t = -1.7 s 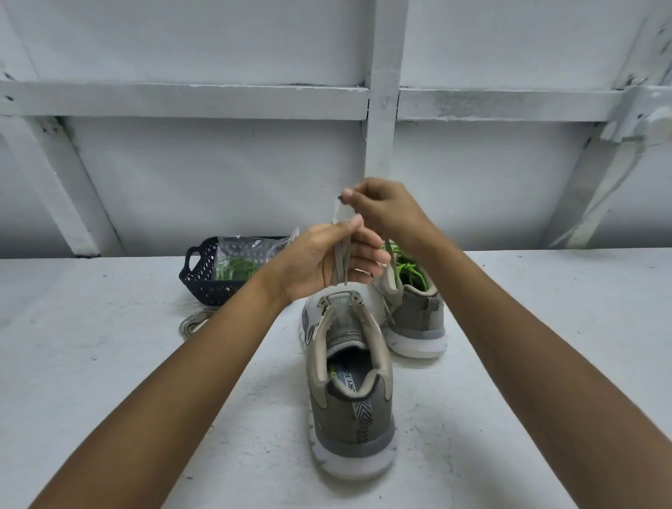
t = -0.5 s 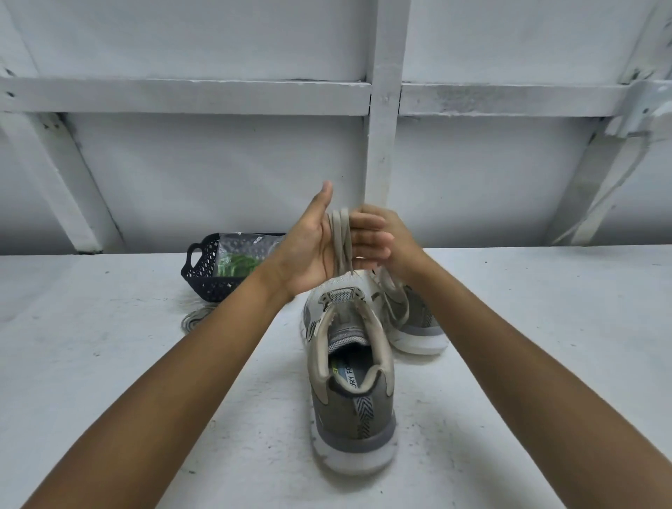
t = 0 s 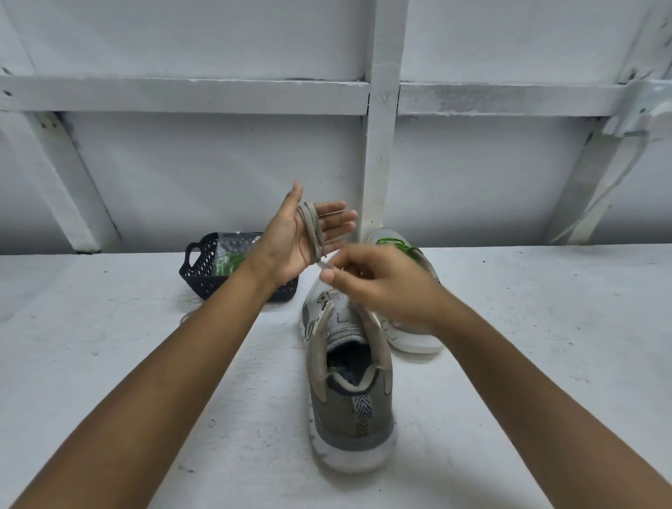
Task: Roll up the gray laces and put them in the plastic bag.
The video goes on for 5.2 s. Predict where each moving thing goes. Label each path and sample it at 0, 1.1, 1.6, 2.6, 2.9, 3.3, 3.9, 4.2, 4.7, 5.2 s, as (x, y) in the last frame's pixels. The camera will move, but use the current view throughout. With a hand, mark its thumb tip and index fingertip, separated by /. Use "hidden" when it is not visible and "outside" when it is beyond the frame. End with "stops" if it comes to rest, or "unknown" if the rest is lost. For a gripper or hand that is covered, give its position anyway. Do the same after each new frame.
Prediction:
gray shoelace: (311, 229) (309, 226) (333, 250) (289, 265) (242, 302) (243, 342) stops
clear plastic zip bag: (237, 253) (237, 253) (237, 253) (237, 253) (237, 253) (237, 253) (221, 243) (230, 240) (238, 233) (259, 213)
green shoelace: (231, 263) (231, 263) (231, 263) (231, 263) (231, 263) (231, 263) (213, 257) (208, 254) (211, 253) (223, 234)
left hand: (300, 183)/(350, 209) (293, 180)/(347, 207) (334, 207)/(346, 270) (287, 238)/(291, 248) (227, 289)/(234, 290) (232, 323)/(231, 332) (233, 263)/(236, 267) (283, 248)/(280, 261) (276, 234)/(275, 240) (307, 203)/(308, 215)
right hand: (317, 273)/(322, 284) (316, 265)/(339, 279) (336, 226)/(330, 233) (302, 241)/(298, 246) (258, 281)/(262, 294) (258, 318)/(264, 321) (297, 230)/(301, 238) (305, 239)/(312, 244) (305, 235)/(306, 236) (303, 224)/(290, 217)

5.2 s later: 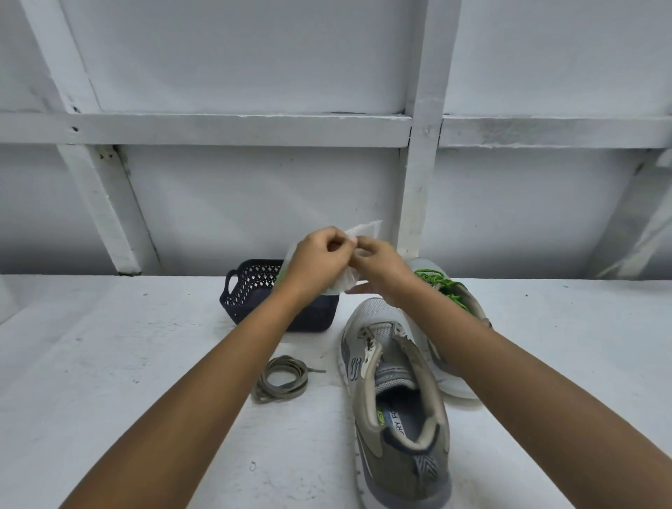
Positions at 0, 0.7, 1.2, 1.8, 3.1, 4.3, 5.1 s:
gray shoelace: (281, 379) (281, 379) (281, 379) (281, 379) (281, 379) (322, 297) (302, 277)
clear plastic zip bag: (331, 262) (357, 253) (358, 252) (356, 257) (234, 269) (227, 272) (265, 274)
green shoelace: (281, 275) (321, 244) (330, 234) (362, 271) (382, 322) stops
left hand: (352, 236)/(353, 249) (300, 220)/(304, 231) (293, 208)/(312, 217) (325, 227)/(357, 236) (235, 259)/(240, 262) (230, 262)/(236, 261) (282, 273)/(297, 265)
right hand: (345, 256)/(332, 249) (385, 265)/(378, 261) (381, 264)/(368, 260) (372, 263)/(359, 257) (312, 350)/(326, 336) (344, 304)/(344, 310) (323, 278)/(321, 281)

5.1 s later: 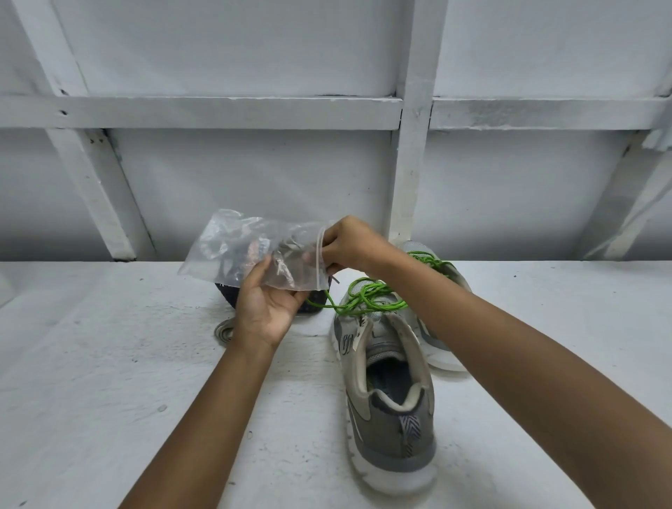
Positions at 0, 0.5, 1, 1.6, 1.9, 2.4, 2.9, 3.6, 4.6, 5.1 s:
gray shoelace: (294, 257) (302, 263) (347, 252) (307, 301) (286, 299) (190, 292) (182, 300) (187, 304) (247, 296) (282, 304)
gray shoelace: (226, 332) (226, 332) (226, 332) (226, 332) (226, 332) (226, 332) (218, 329) (213, 333) (339, 194) (351, 225)
clear plastic zip bag: (257, 252) (267, 264) (315, 256) (314, 263) (305, 251) (202, 240) (194, 250) (203, 251) (266, 243) (300, 262)
left hand: (275, 254)/(289, 245) (288, 261)/(296, 251) (265, 283)/(280, 280) (277, 284)/(314, 286) (278, 279)/(290, 271) (176, 271)/(187, 261) (166, 279)/(179, 270) (176, 282)/(186, 273) (236, 274)/(250, 265) (275, 282)/(284, 270)
right hand: (315, 258)/(313, 261) (319, 216)/(313, 242) (364, 200)/(356, 213) (332, 183)/(328, 204) (354, 167)/(348, 186) (268, 314)/(275, 315) (246, 332)/(260, 321) (254, 329)/(260, 328) (368, 206)/(362, 210) (368, 228)/(366, 235)

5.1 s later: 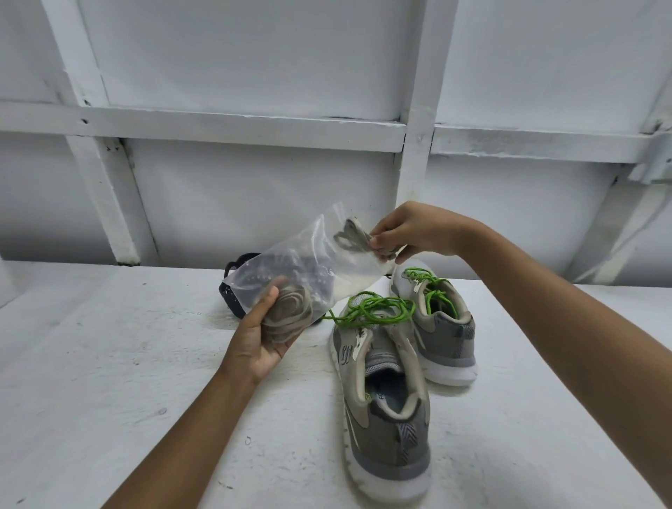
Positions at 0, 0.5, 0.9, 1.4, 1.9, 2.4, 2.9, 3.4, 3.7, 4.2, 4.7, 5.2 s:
gray shoelace: (287, 312) (294, 314) (305, 317) (349, 302) (366, 287) (368, 301) (359, 302) (361, 303) (362, 303) (363, 304) (364, 299) (296, 249)
gray shoelace: (362, 240) (359, 257) (365, 266) (375, 262) (376, 236) (370, 254) (359, 257) (359, 262) (360, 263) (363, 268) (365, 264) (334, 235)
clear plastic zip bag: (304, 273) (316, 277) (323, 279) (351, 262) (358, 235) (357, 257) (349, 257) (350, 261) (353, 260) (358, 261) (362, 256) (325, 222)
left hand: (280, 291)/(289, 280) (288, 294)/(293, 279) (302, 293)/(307, 286) (331, 198)/(330, 187) (321, 176)/(324, 175) (318, 188)/(321, 192) (310, 196)/(311, 200) (319, 199)/(324, 204) (339, 204)/(343, 210) (345, 204)/(344, 210) (350, 203)/(348, 207) (271, 244)/(270, 244)
right hand: (370, 244)/(368, 250) (371, 261)/(366, 264) (359, 246)/(360, 260) (370, 213)/(368, 231) (402, 179)/(397, 175) (395, 199)/(396, 204) (382, 201)/(382, 211) (379, 204)/(381, 213) (380, 205)/(382, 209) (371, 205)/(375, 214) (359, 201)/(363, 208) (379, 200)/(380, 208)

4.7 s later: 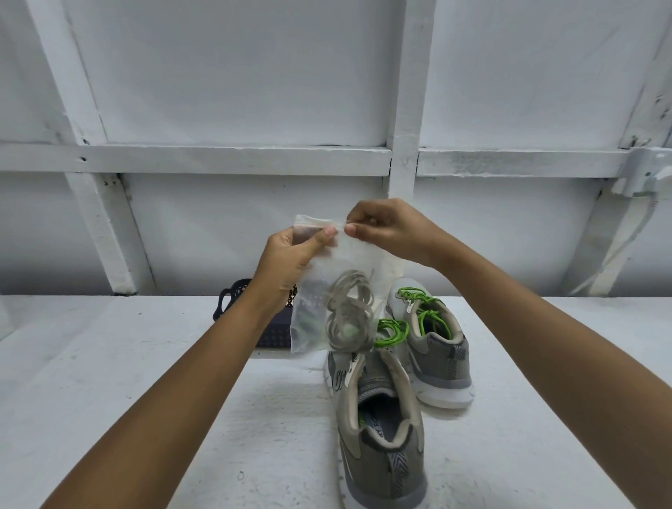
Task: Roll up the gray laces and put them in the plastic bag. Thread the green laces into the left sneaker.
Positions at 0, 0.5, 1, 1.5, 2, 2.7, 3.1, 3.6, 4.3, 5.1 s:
gray shoelace: (350, 326) (285, 277) (253, 294) (261, 316) stops
gray shoelace: (350, 291) (322, 261) (284, 293) (286, 316) hidden hidden hidden hidden (288, 316) (288, 316)
clear plastic zip bag: (340, 287) (310, 250) (274, 284) (278, 299) (296, 297) (289, 305) stops
green shoelace: (385, 333) (385, 333) (385, 333) (385, 333) (385, 333) (384, 305) (387, 309) (386, 324) (389, 314) (361, 310)
left hand: (335, 230)/(335, 233) (263, 271)/(262, 271) (255, 286)/(244, 278) (254, 309)/(244, 303) (294, 291)/(301, 285) (313, 277)/(317, 284) (293, 277)/(300, 288) (279, 271)/(287, 277) (348, 316)/(345, 323) (333, 275)/(341, 286)
right hand: (345, 228)/(350, 234) (367, 224)/(368, 231) (317, 275)/(310, 271) (312, 304)/(314, 304) (345, 287)/(346, 291) (386, 291)/(385, 297) (396, 281)/(395, 293) (391, 279)/(400, 304) (391, 260)/(388, 262) (343, 301)/(344, 303)

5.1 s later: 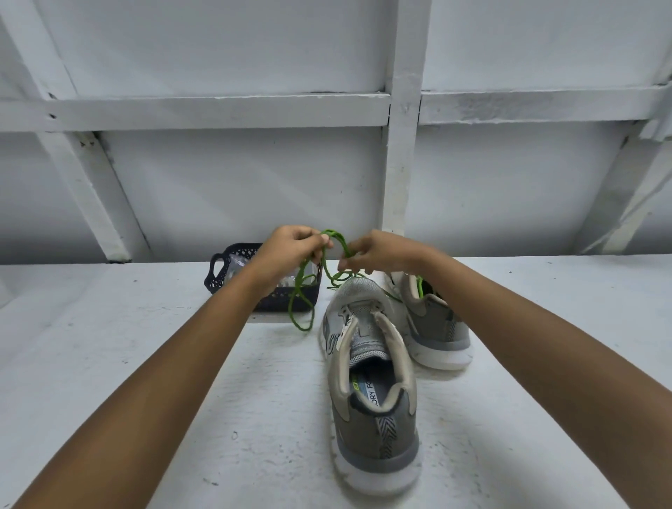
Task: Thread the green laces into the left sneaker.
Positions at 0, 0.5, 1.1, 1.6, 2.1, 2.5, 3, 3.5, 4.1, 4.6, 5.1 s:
green shoelace: (327, 268) (330, 220) (320, 270) (315, 282) (326, 280) (332, 283) (334, 274) (339, 275) (338, 284) stops
left hand: (325, 235)/(333, 247) (330, 233)/(332, 244) (279, 232)/(292, 250) (274, 302)/(291, 295) (304, 294)/(303, 294) (308, 302)/(310, 300) (318, 289)/(315, 290) (324, 288)/(324, 291) (331, 294)/(329, 296) (342, 300)/(340, 306) (359, 308)/(346, 316)
right hand: (337, 263)/(338, 266) (336, 187)/(342, 200) (348, 250)/(343, 262) (385, 283)/(382, 273) (390, 287)/(379, 273) (382, 276)/(377, 268) (367, 257)/(376, 263) (371, 267)/(368, 273) (382, 290)/(381, 293) (386, 290)/(383, 294) (388, 282)/(381, 288)

